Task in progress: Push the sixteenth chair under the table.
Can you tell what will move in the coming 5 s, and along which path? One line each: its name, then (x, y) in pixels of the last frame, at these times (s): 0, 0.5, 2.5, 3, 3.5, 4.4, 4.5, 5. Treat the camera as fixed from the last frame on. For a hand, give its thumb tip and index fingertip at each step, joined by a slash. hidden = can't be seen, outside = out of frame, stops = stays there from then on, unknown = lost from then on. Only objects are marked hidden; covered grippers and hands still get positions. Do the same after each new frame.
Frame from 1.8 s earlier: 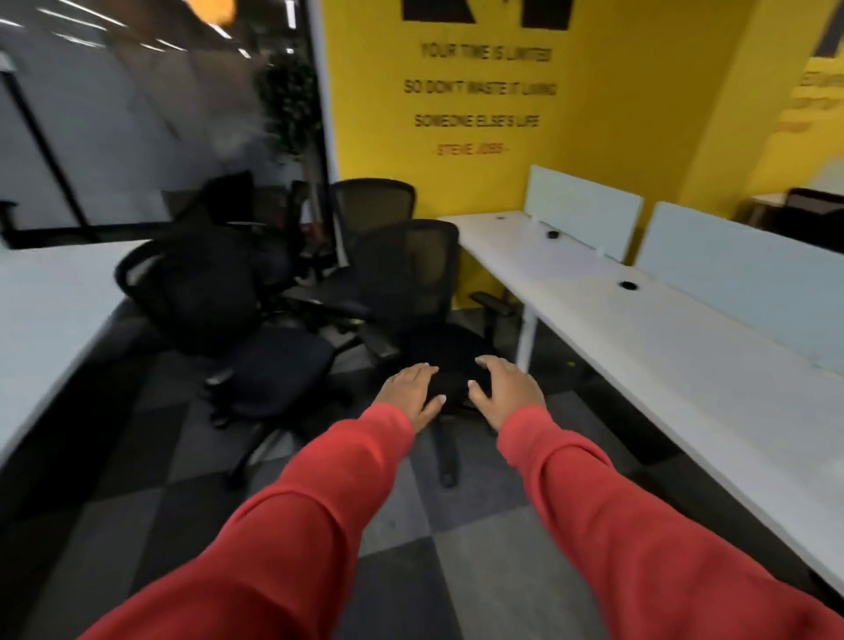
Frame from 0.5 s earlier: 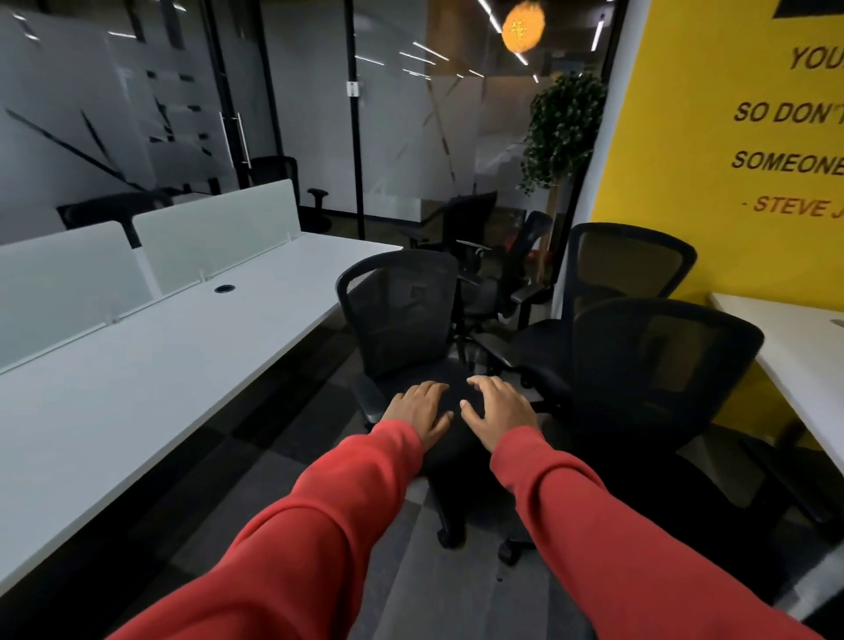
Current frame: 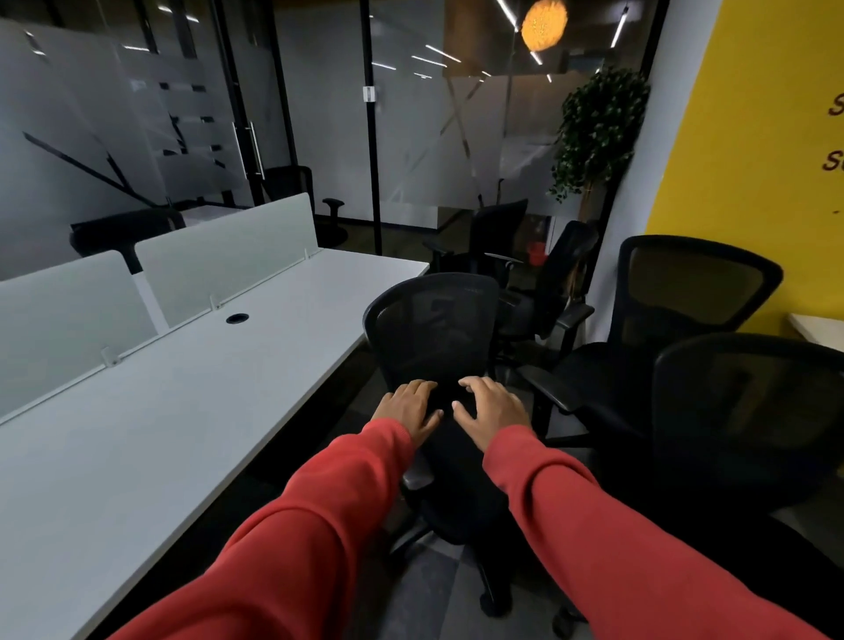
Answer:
black mesh office chair: (444, 389) (444, 389) (429, 389) (430, 410) (432, 457) (439, 540) (441, 555) (436, 626)
left hand: (439, 407)/(431, 378) (427, 355)/(418, 336) (373, 357)/(356, 334) unknown
right hand: (454, 400)/(460, 379) (431, 349)/(434, 334) (360, 337)/(368, 332) (368, 378)/(383, 367) (400, 426)/(407, 412) (428, 576)/(446, 535) (438, 604)/(455, 554) outside

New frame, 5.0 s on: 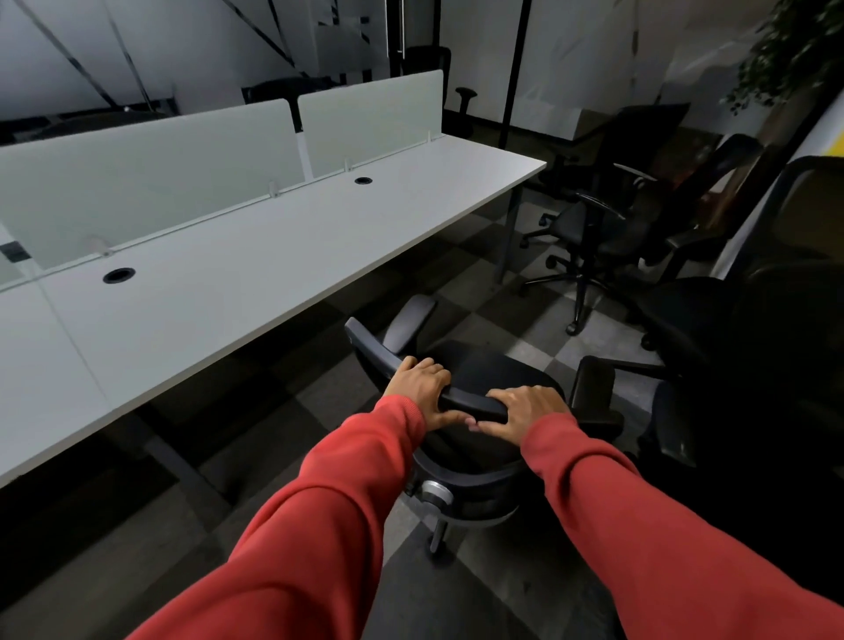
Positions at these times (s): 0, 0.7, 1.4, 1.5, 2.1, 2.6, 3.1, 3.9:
black mesh office chair: (468, 429) (393, 597) outside outside outside outside outside outside
left hand: (470, 418)/(443, 388) (396, 586)/(349, 540) outside outside outside outside outside outside
right hand: (469, 426)/(487, 399) (392, 596)/(419, 536) outside outside outside outside outside outside

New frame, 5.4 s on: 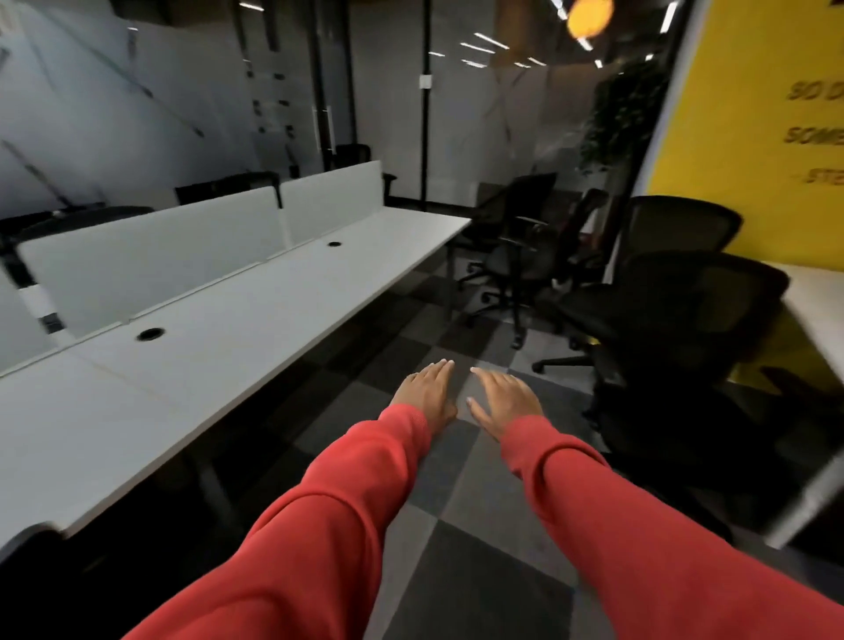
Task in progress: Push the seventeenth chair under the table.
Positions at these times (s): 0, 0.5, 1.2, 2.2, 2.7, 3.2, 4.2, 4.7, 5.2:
black mesh office chair: (686, 369) (686, 369) (686, 369) (686, 369) (686, 369) (714, 359) (684, 391) (659, 402) (653, 403)
left hand: (457, 398)/(454, 354) (570, 380)/(574, 343) (561, 298)/(568, 281) (586, 262)/(594, 250) (600, 251)/(612, 242) (632, 245)/(648, 240) (667, 260)/(690, 267) (623, 271)/(646, 279) (613, 276)/(634, 281)
right hand: (472, 397)/(479, 366) (591, 377)/(600, 354) (578, 302)/(591, 289) (598, 261)/(608, 254) (602, 251)/(617, 246) (634, 254)/(666, 250) (625, 263)/(657, 254) (605, 285)/(620, 282) (607, 282)/(615, 286)

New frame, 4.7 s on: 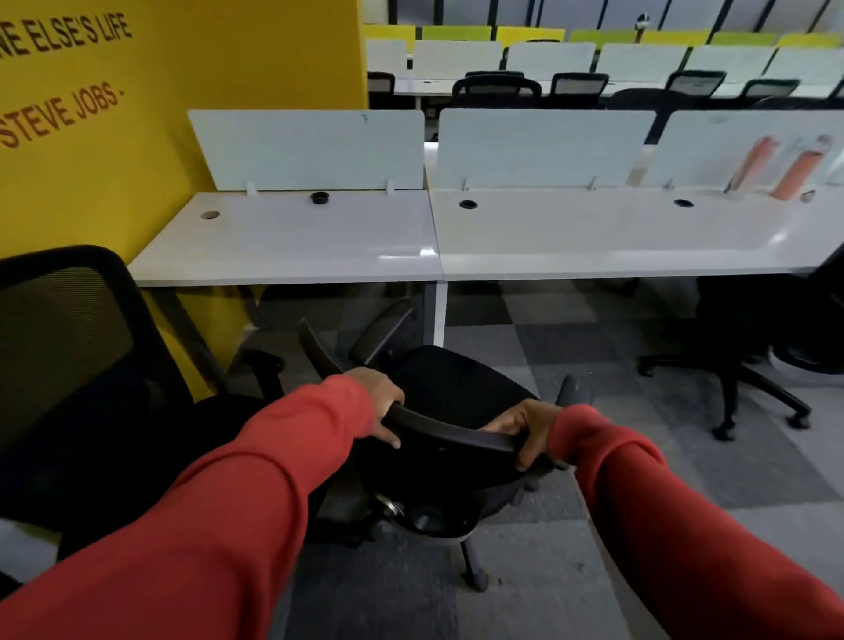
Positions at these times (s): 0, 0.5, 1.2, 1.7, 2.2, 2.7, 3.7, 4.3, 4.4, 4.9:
black mesh office chair: (442, 435) (451, 446) (568, 494) (623, 489) (643, 481) (658, 468) (719, 421) (678, 364) (668, 352) (644, 323)
left hand: (397, 448)/(396, 408) (443, 466)/(432, 427) (641, 544)/(608, 490) (655, 502)/(605, 443) (668, 480)/(629, 425) (696, 460)/(653, 411) (819, 414)/(726, 382) (743, 349)/(686, 333) (721, 337)/(673, 320) (678, 302)/(639, 287)
right hand: (534, 473)/(483, 447) (507, 472)/(505, 457) (711, 547)/(694, 524) (684, 518)/(712, 510) (696, 487)/(735, 494) (714, 465)/(757, 475) (807, 417)/(815, 407) (749, 347)/(752, 343) (734, 334)/(735, 331) (694, 300)/(694, 295)

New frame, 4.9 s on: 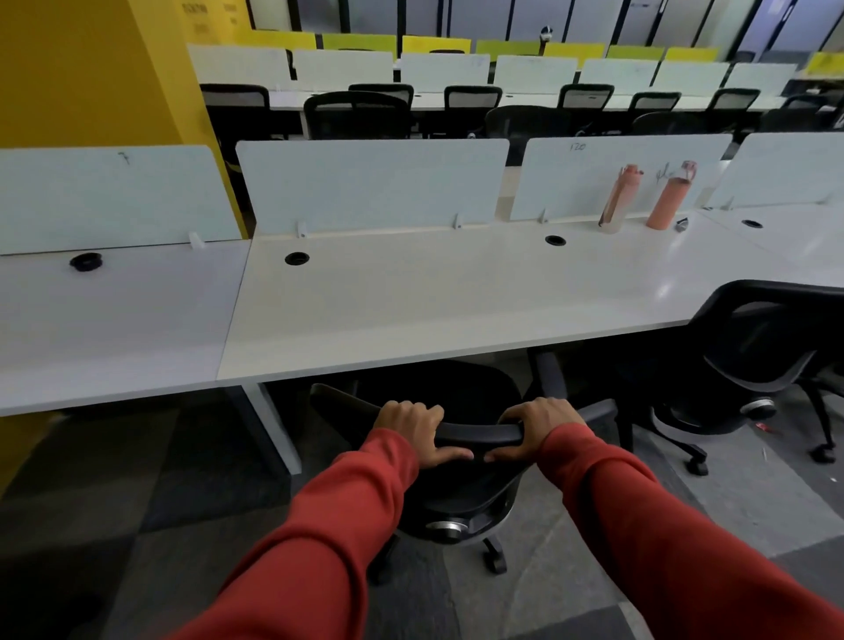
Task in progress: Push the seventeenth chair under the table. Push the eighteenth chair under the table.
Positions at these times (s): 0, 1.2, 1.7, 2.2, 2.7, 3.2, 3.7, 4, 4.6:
black mesh office chair: (448, 462) (487, 370) (458, 393) (458, 393) hidden hidden hidden hidden hidden
left hand: (470, 452)/(428, 420) (494, 350)/(453, 341) (349, 352)/(330, 355) outside outside outside outside outside outside
right hand: (485, 453)/(504, 424) (493, 330)/(499, 336) (370, 327)/(362, 316) outside outside outside outside outside outside

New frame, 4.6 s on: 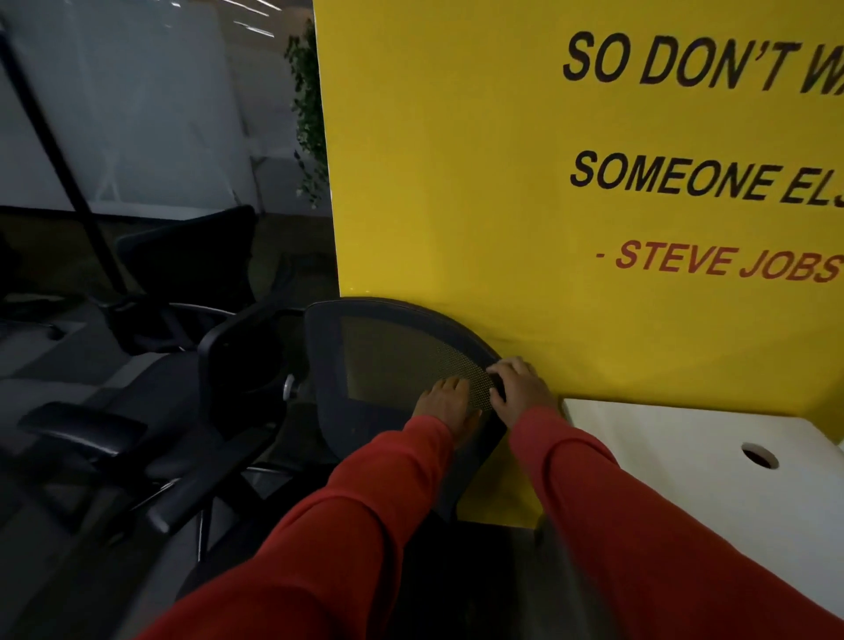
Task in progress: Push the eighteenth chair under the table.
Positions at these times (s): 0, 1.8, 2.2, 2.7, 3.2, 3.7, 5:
black mesh office chair with broken armrest: (389, 455) (413, 527) (389, 585) outside outside outside outside
left hand: (478, 409)/(467, 382) outside/(492, 589) outside outside outside unknown
right hand: (493, 390)/(491, 368) outside/(565, 633) outside outside outside unknown

